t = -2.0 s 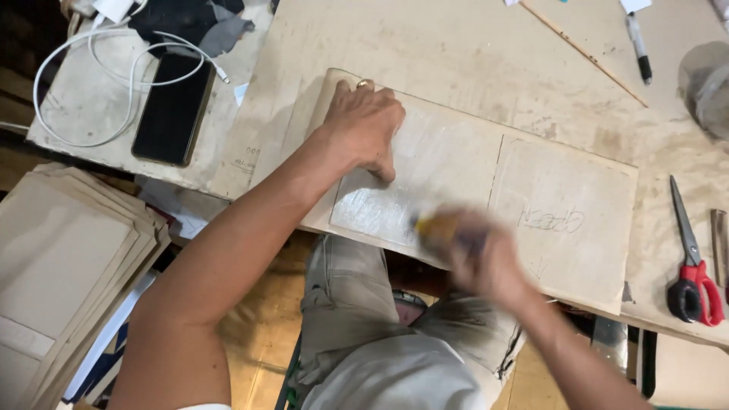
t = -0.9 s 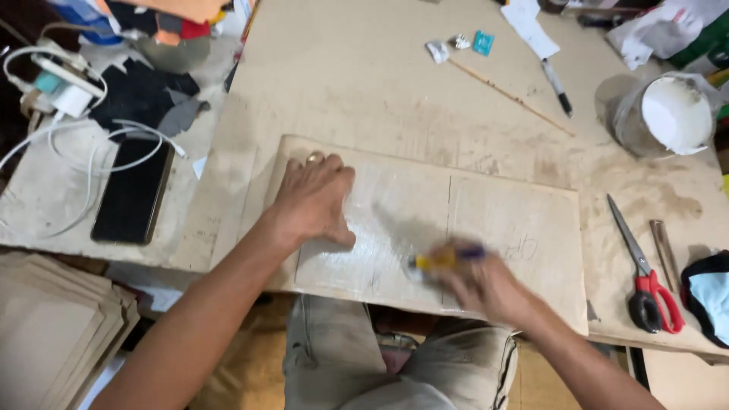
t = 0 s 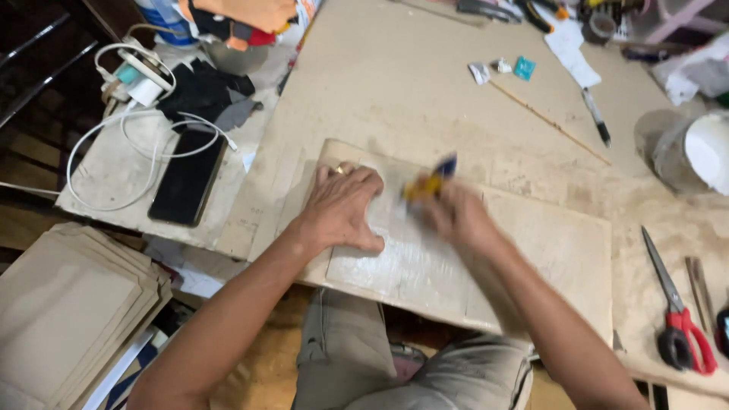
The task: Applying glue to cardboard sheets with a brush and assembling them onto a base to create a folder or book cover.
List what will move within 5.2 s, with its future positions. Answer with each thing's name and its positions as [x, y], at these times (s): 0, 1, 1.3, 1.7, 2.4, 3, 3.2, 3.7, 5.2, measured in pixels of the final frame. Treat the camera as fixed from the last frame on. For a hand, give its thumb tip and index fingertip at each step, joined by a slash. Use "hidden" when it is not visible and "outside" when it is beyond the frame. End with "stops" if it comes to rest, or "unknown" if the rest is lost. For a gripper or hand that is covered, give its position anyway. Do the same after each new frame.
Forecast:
yellow and blue glue brush: [426, 184] [381, 332] [374, 329] [633, 353] outside outside stops
cardboard sheet with star mark: [549, 273] [549, 273] [549, 273] [549, 273] [549, 273] [549, 273] [549, 273] [540, 271] [643, 270]
left hand: [378, 249]/[376, 200] [381, 244]/[381, 192] [382, 251]/[381, 193] [383, 249]/[373, 195] [439, 288]/[436, 249] [451, 293]/[461, 252] [452, 294]/[462, 251] [448, 291]/[474, 254] [441, 297]/[454, 249]
right hand: [413, 190]/[414, 175] [400, 324]/[377, 327] [414, 346]/[367, 317] [587, 355]/[581, 338] outside [641, 288]/[628, 277] [630, 285]/[623, 276] [614, 272]/[617, 266] outside

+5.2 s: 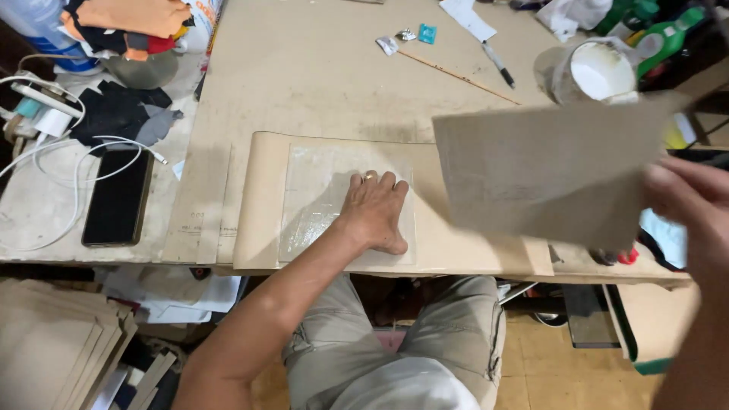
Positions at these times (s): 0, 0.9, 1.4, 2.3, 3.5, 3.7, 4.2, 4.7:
cardboard sheet with star mark: [547, 173] [477, 206] [472, 208] [478, 208] [474, 209] [466, 211] [468, 213] [484, 211]
left hand: [393, 247]/[397, 202] [389, 245]/[412, 197] [394, 248]/[409, 199] [389, 245]/[410, 203] [392, 245]/[408, 200] [400, 242]/[413, 198] [404, 241]/[414, 195] [401, 237]/[406, 177]
right hand: [642, 178]/[631, 176] [544, 207]/[543, 202] [541, 206]/[539, 202] [527, 210]/[542, 201] [523, 211]/[538, 204] [519, 214]/[535, 204] [527, 210]/[533, 206] [456, 212]/[472, 181]

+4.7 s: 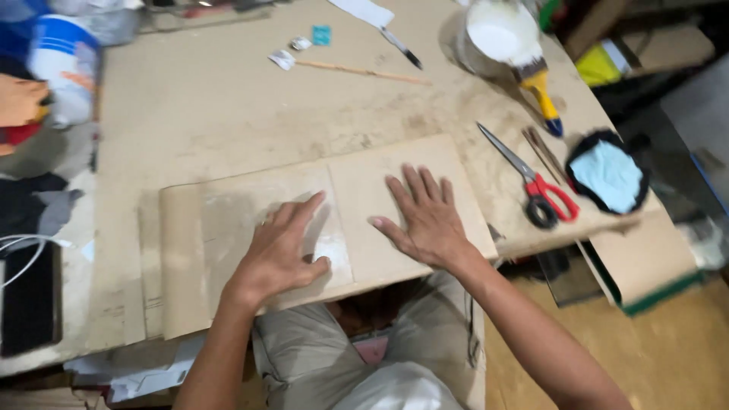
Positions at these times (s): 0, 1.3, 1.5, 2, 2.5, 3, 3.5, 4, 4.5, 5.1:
cardboard sheet with star mark: [404, 208] [415, 191] stops
plain cardboard sheet: [273, 237] [243, 244] stops
thin wooden stick: [362, 72] [374, 61] [370, 108] [330, 216] [343, 207] [351, 204] [353, 208] [351, 201] stops
left hand: [323, 260]/[317, 195] [194, 270]/[145, 235] [258, 247]/[241, 220] [353, 248]/[334, 203] [354, 249]/[340, 197] [362, 245]/[350, 195] [365, 255]/[351, 195] [215, 244]/[189, 212] [149, 274]/[133, 253] [148, 277]/[125, 280]
right hand: [375, 219]/[390, 179] [428, 78]/[438, 79] [427, 135]/[430, 138] [377, 226]/[381, 228] [367, 226]/[357, 204] [370, 224]/[361, 205] [368, 238]/[357, 211] [372, 197]/[361, 195] [302, 221]/[305, 206] [393, 205]/[389, 195]

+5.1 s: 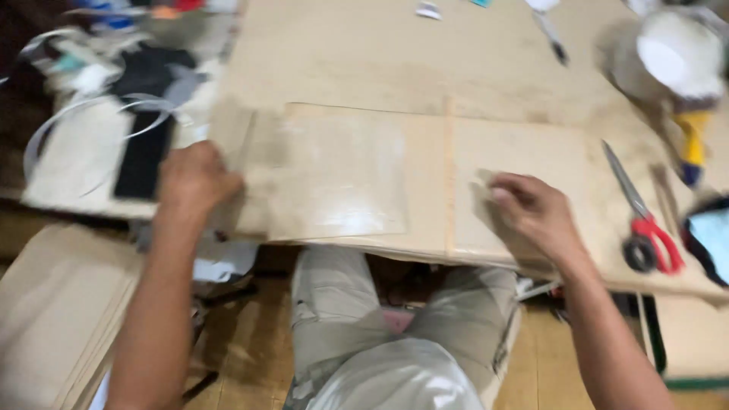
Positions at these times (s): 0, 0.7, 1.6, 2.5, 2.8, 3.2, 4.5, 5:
narrow cardboard spine strip: [231, 171] [403, 152] [421, 161] [422, 164] [433, 167] [442, 175] [443, 178] [441, 181]
left hand: [237, 179]/[217, 173] [391, 173]/[390, 157] [418, 178]/[410, 165] [421, 179]/[412, 167] [433, 182]/[424, 171] [437, 190]/[433, 179] [422, 161]/[427, 136] [415, 178]/[443, 164]
right hand: [496, 193]/[493, 183] [445, 220]/[448, 206] [447, 232]/[447, 213] [446, 226]/[446, 173] [446, 229]/[447, 178] [448, 229]/[449, 181] [452, 232]/[453, 180] [455, 230]/[452, 178]

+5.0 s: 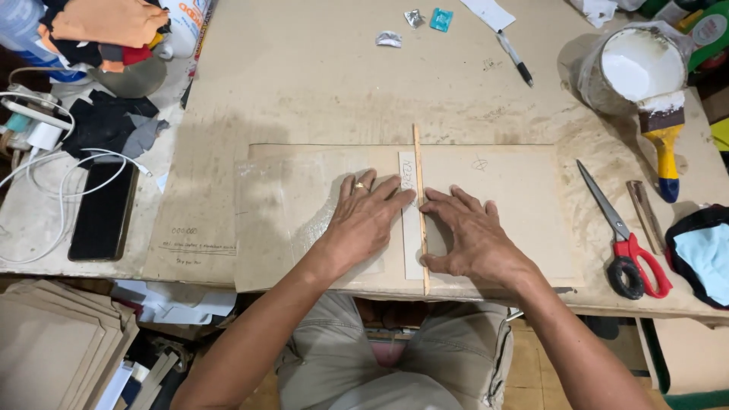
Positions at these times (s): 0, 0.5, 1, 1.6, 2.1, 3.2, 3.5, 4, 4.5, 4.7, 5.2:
left hand: [384, 214]/[412, 197] [383, 204]/[413, 186] [385, 196]/[417, 176] [390, 195]/[419, 176] [411, 221]/[419, 177] [404, 204]/[412, 161] [396, 183]/[417, 164] [395, 181]/[416, 168] [392, 184]/[411, 167] [392, 184]/[417, 168] [394, 186]/[418, 173]
right hand: [427, 268]/[422, 211] [428, 267]/[419, 212] [428, 267]/[418, 213] [426, 270]/[416, 213] [422, 264]/[424, 223] [406, 269]/[422, 215] [406, 267]/[421, 216] [407, 267]/[421, 216] [408, 269]/[423, 219] [410, 269]/[422, 218] [405, 265]/[416, 216]

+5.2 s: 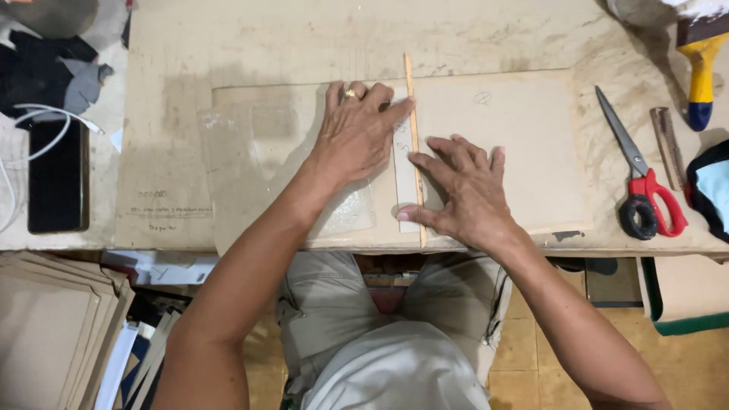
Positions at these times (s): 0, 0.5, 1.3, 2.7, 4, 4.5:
plain cardboard sheet: [287, 171] [287, 171] [287, 171] [287, 179] [246, 166] [246, 166]
thin wooden stick: [416, 151] [416, 151] [416, 151] [571, 84] [373, 163] [390, 146]
left hand: [386, 125]/[412, 108] [389, 124]/[411, 104] [392, 117]/[406, 101] [359, 183]/[372, 126] [383, 235]/[376, 154] [403, 216]/[394, 139]
right hand: [400, 214]/[411, 159] [397, 217]/[412, 159] [403, 261]/[411, 200] [559, 163]/[574, 162] [422, 204]/[434, 165] [427, 207]/[439, 168]

